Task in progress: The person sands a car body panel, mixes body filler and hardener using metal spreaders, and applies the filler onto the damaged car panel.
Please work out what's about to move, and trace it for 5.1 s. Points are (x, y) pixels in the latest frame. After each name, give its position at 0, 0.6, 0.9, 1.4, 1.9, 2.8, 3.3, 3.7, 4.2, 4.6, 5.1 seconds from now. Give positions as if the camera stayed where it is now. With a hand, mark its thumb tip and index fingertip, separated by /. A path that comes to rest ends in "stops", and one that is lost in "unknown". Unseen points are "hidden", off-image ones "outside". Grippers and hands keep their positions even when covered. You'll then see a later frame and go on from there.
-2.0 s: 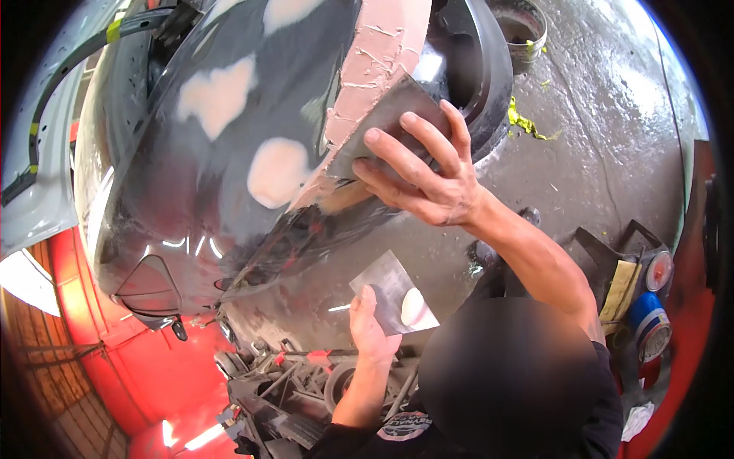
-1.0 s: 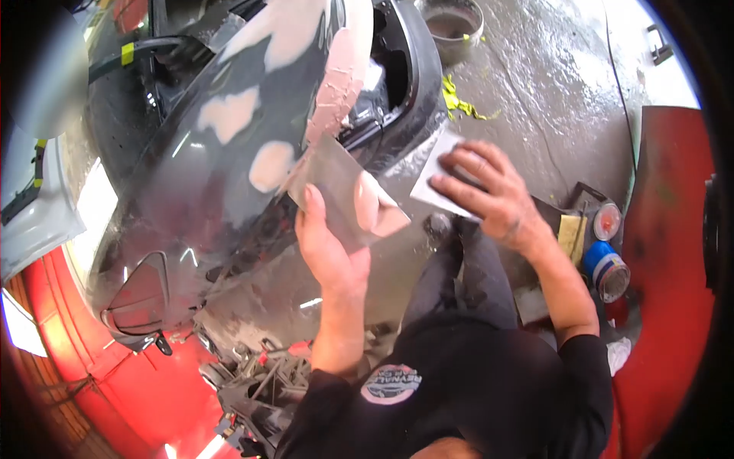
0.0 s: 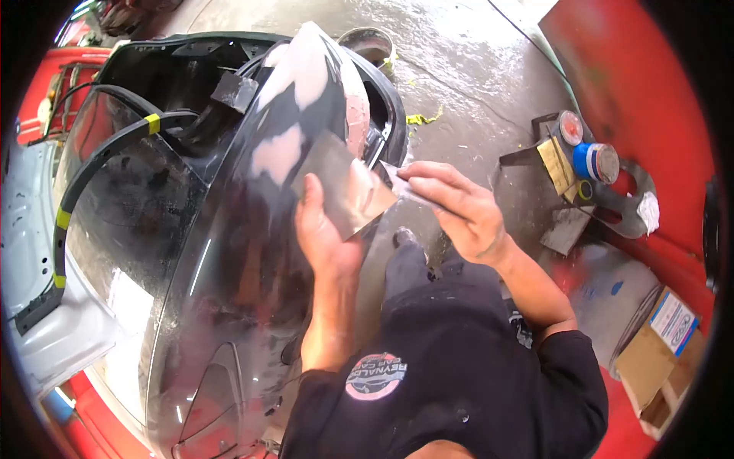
metal spreader with pink filler blob: (344, 186) (378, 175) (332, 161) (342, 170) (325, 195) (333, 208) (334, 207) (329, 200) (332, 160) (364, 114) (293, 154)
plain metal spreader: (415, 190) (450, 165) (449, 126) (438, 83) (393, 74) (359, 70) (366, 73) (374, 81) (398, 61) (436, 93) (407, 100)
left hand: (307, 176)/(325, 162) (352, 152)/(363, 145) (289, 146)/(309, 139) (303, 162)/(326, 155) (279, 188)/(301, 180) (299, 208)/(313, 198) (294, 204)/(310, 197) (291, 196)/(306, 190) (294, 157)/(300, 148) (343, 108)/(350, 103) (243, 153)/(258, 136)
right hand: (436, 206)/(410, 183) (459, 204)/(437, 190) (457, 153)/(437, 122) (477, 68)/(428, 69) (409, 102)/(394, 79) (379, 89)/(365, 74) (384, 96)/(370, 77) (389, 103)/(376, 87) (444, 92)/(410, 69) (454, 120)/(434, 103) (417, 113)/(410, 93)

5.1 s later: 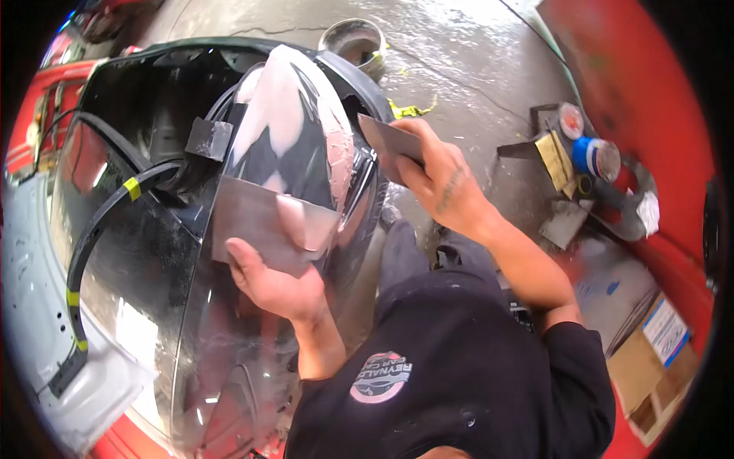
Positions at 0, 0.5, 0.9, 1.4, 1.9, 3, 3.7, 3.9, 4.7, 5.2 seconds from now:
metal spreader with pink filler blob: (273, 226) (292, 265) (284, 271) (284, 274) (276, 272) (313, 255) (347, 269) (343, 269) (345, 270) (340, 286)
plain metal spreader: (390, 146) (346, 133) (325, 161) (327, 160) (324, 231) (403, 148) (347, 108) (342, 98) (346, 112) (355, 141)
left hand: (224, 241)/(237, 204) (256, 270)/(276, 245) (251, 274)/(271, 249) (250, 276)/(272, 252) (242, 273)/(264, 247) (274, 266)/(286, 232) (312, 268)/(325, 251) (309, 268)/(322, 251) (312, 267)/(326, 253) (310, 285)/(322, 269)
right hand: (401, 161)/(393, 136) (349, 146)/(351, 127) (327, 159)/(322, 134) (339, 173)/(333, 140) (340, 254)/(318, 221) (433, 173)/(403, 160) (370, 125)/(343, 115) (364, 115)/(336, 106) (365, 129)/(340, 119) (364, 164)/(345, 152)

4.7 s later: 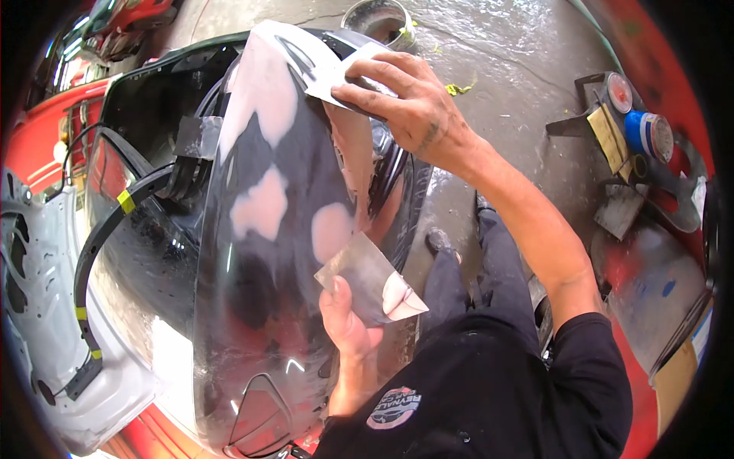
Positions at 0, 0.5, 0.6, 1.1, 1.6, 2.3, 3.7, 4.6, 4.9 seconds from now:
metal spreader with pink filler blob: (369, 280) (364, 298) (363, 302) (358, 315) (352, 318) (361, 274) (326, 310) (341, 259) (331, 241)
plain metal spreader: (350, 80) (367, 116) (369, 123) (379, 165) (383, 201) (422, 305) (380, 227) (416, 271) (463, 251)
left hand: (327, 277)/(347, 259) (327, 298)/(343, 278) (327, 303)/(342, 281) (324, 316)/(338, 295) (314, 318)/(331, 297) (328, 273)/(354, 246) (287, 320)/(303, 288) (292, 269)/(321, 229) (266, 261)/(294, 203)
right hand: (379, 100)/(341, 90) (385, 145)/(355, 132) (381, 154)/(358, 139) (387, 195)/(364, 179) (390, 232)/(366, 213) (431, 324)/(417, 322) (392, 252)/(362, 242) (425, 316)/(402, 303) (475, 297)/(456, 281)

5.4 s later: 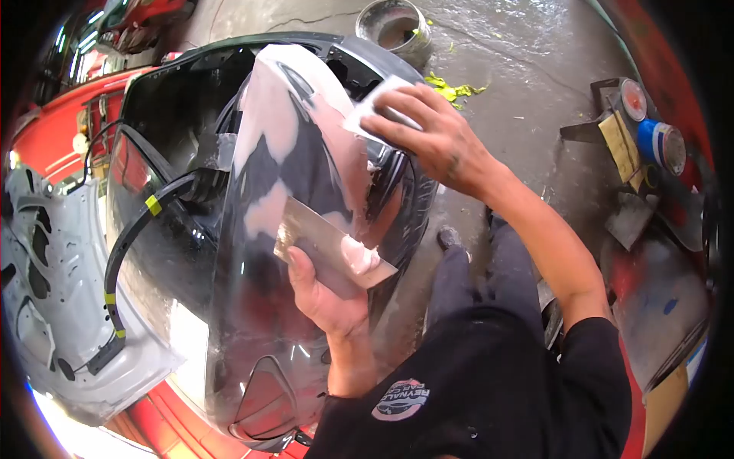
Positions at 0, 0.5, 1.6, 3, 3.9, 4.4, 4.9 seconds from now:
metal spreader with pink filler blob: (330, 248) (349, 257) (338, 279) (343, 255) (340, 262) (340, 268) (333, 278)
plain metal spreader: (382, 111) (335, 90) (364, 143) (413, 142) (364, 114) (378, 138) (383, 169)
left hand: (284, 257)/(315, 223) (301, 258)/(324, 238) (295, 280)/(315, 262) (293, 261)/(329, 232) (296, 262)/(324, 242) (298, 269)/(327, 250) (294, 282)/(318, 261)
right hand: (408, 133)/(370, 120) (361, 110)/(319, 102) (383, 171)/(346, 158) (440, 162)/(411, 141) (389, 129)/(353, 111) (394, 157)/(366, 135) (389, 194)/(374, 169)

